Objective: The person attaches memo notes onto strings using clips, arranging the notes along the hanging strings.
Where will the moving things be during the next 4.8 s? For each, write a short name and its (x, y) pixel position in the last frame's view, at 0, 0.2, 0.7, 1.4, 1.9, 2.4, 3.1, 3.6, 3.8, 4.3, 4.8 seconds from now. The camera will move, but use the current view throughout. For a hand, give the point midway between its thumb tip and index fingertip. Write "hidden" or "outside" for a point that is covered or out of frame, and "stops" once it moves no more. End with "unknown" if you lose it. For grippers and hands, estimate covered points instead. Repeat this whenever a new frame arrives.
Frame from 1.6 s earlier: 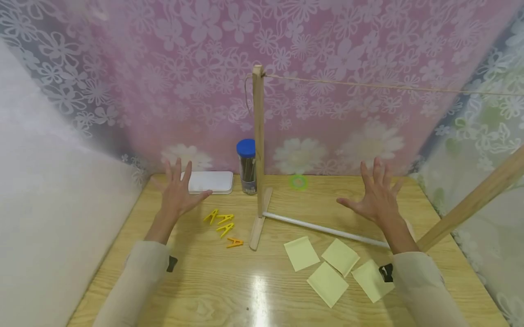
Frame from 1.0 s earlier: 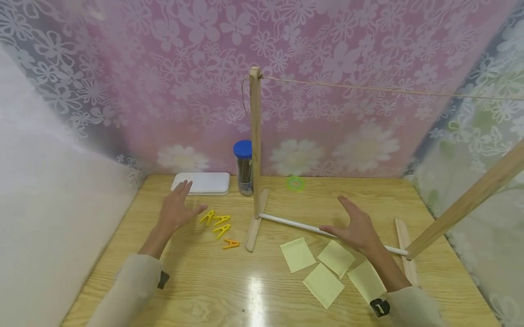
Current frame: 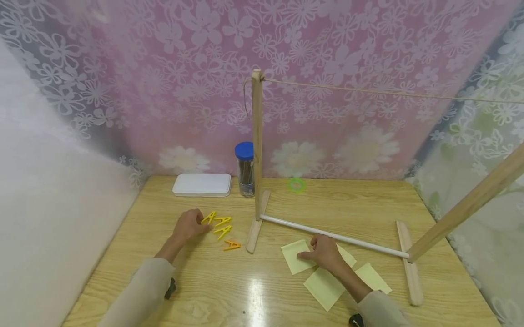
yellow clothespin: (209, 218) (209, 217) (209, 218) (206, 206) (213, 167) (227, 120) (261, 73) (276, 71) (277, 78) (278, 85) (279, 83)
yellow memo note: (297, 256) (297, 256) (297, 257) (299, 252) (292, 221) (281, 182) (293, 130) (288, 116) (286, 114) stops
left hand: (212, 223) (213, 222) (210, 222) (212, 199) (222, 163) (232, 116) (266, 61) (282, 59) (285, 63) (286, 70) (288, 74)
right hand: (311, 254) (311, 252) (308, 252) (310, 246) (306, 218) (297, 192) (303, 144) (297, 130) (293, 127) (292, 124) (288, 123)

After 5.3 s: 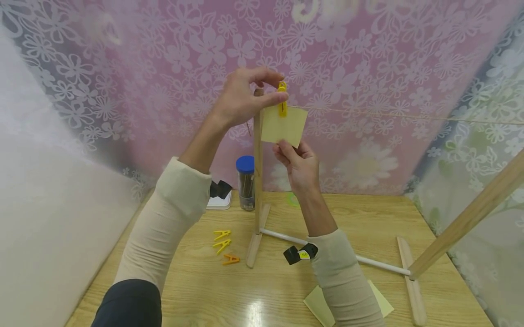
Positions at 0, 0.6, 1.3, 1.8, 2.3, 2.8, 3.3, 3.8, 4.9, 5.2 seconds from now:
yellow clothespin: (223, 234) (223, 234) (223, 234) (223, 234) (222, 233) (223, 233) (222, 233) (219, 224) (241, 179) (258, 166)
yellow memo note: (333, 275) (333, 275) (333, 275) (333, 275) (335, 275) (336, 276) (336, 278) (338, 277) (340, 217) (344, 198)
left hand: (290, 90) (242, 100) (224, 198) (222, 226) (225, 233) (225, 235) (224, 235) (221, 225) (242, 176) (261, 162)
right hand: (287, 140) (303, 168) (322, 241) (343, 262) (350, 270) (350, 276) (351, 276) (354, 279) (348, 225) (349, 206)

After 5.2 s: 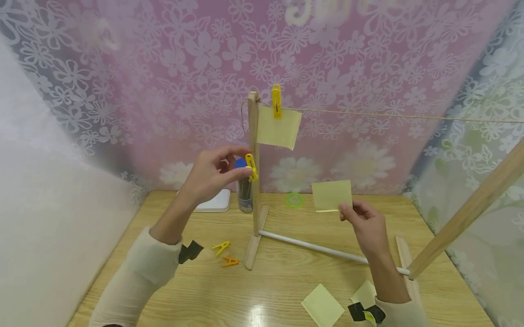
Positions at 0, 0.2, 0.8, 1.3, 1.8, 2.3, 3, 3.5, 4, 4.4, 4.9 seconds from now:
yellow clothespin: (251, 167) (268, 150) (307, 104) (320, 100) (320, 108) (322, 108) (323, 110) stops
yellow memo note: (332, 196) (328, 181) (323, 153) (322, 139) stops
left hand: (257, 163) (272, 150) (313, 99) (328, 91) (329, 96) (331, 99) (333, 101) (324, 98) (287, 131) (247, 190) (227, 226)
right hand: (345, 205) (342, 193) (335, 164) (333, 151) (333, 146) (332, 144) (332, 148) (331, 153) (342, 163) (343, 202) (332, 252)

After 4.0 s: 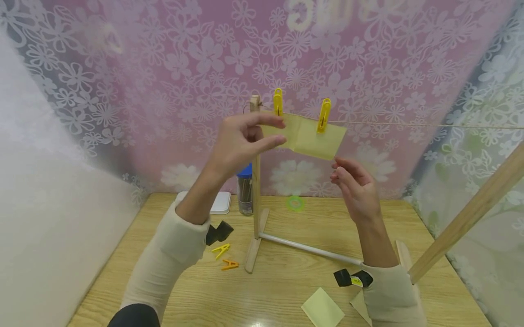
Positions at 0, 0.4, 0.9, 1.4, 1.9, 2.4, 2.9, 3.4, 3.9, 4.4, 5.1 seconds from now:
yellow clothespin: (221, 250) (221, 250) (221, 250) (222, 248) (221, 248) (220, 246) (223, 228) (247, 203) (275, 182) (323, 156) (371, 114)
yellow memo note: (323, 309) (323, 309) (323, 309) (322, 309) (321, 310) (321, 311) (321, 296) (326, 255) (337, 235) (354, 202) (371, 165)
left hand: (289, 134) (248, 192) (227, 228) (224, 248) (225, 252) (222, 249) (228, 226) (251, 202) (280, 180) (330, 153) (378, 110)
right hand: (343, 166) (344, 205) (332, 255) (322, 286) (323, 297) (324, 296) (326, 283) (338, 251) (352, 233) (373, 205) (385, 162)

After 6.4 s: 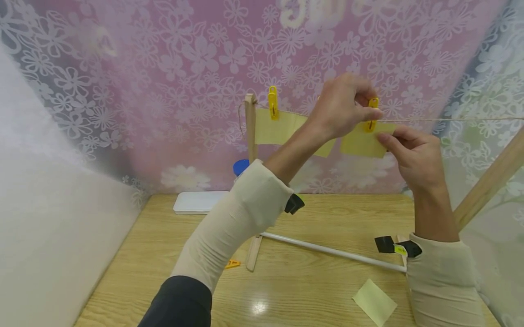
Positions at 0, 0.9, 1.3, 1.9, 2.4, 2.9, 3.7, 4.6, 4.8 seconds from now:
orange clothespin: (233, 264) (233, 264) (233, 264) (233, 264) (233, 264) (230, 261) (233, 257) (252, 211) (258, 196)
yellow memo note: (374, 302) (374, 302) (374, 302) (374, 302) (374, 302) (367, 299) (360, 285) (356, 239) (361, 229)
left hand: (384, 112) (370, 95) (304, 141) (249, 200) (233, 248) (236, 261) (238, 257) (255, 212) (261, 197)
right hand: (383, 137) (384, 138) (389, 141) (372, 214) (367, 268) (373, 288) (376, 279) (374, 243) (377, 235)

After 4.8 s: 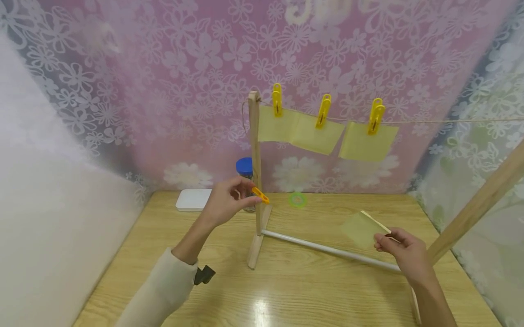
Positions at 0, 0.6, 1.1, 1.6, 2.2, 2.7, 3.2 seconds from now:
orange clothespin: (260, 195) (304, 158) (355, 136) (416, 120) (427, 117) (427, 121) (431, 128)
yellow memo note: (364, 230) (382, 199) (397, 185) (420, 165) (420, 156) (418, 146) (426, 145)
left hand: (264, 195) (311, 157) (364, 132) (431, 112) (445, 108) (444, 113) (446, 119)
right hand: (380, 236) (401, 212) (413, 198) (430, 180) (427, 170) (423, 159) (430, 158)

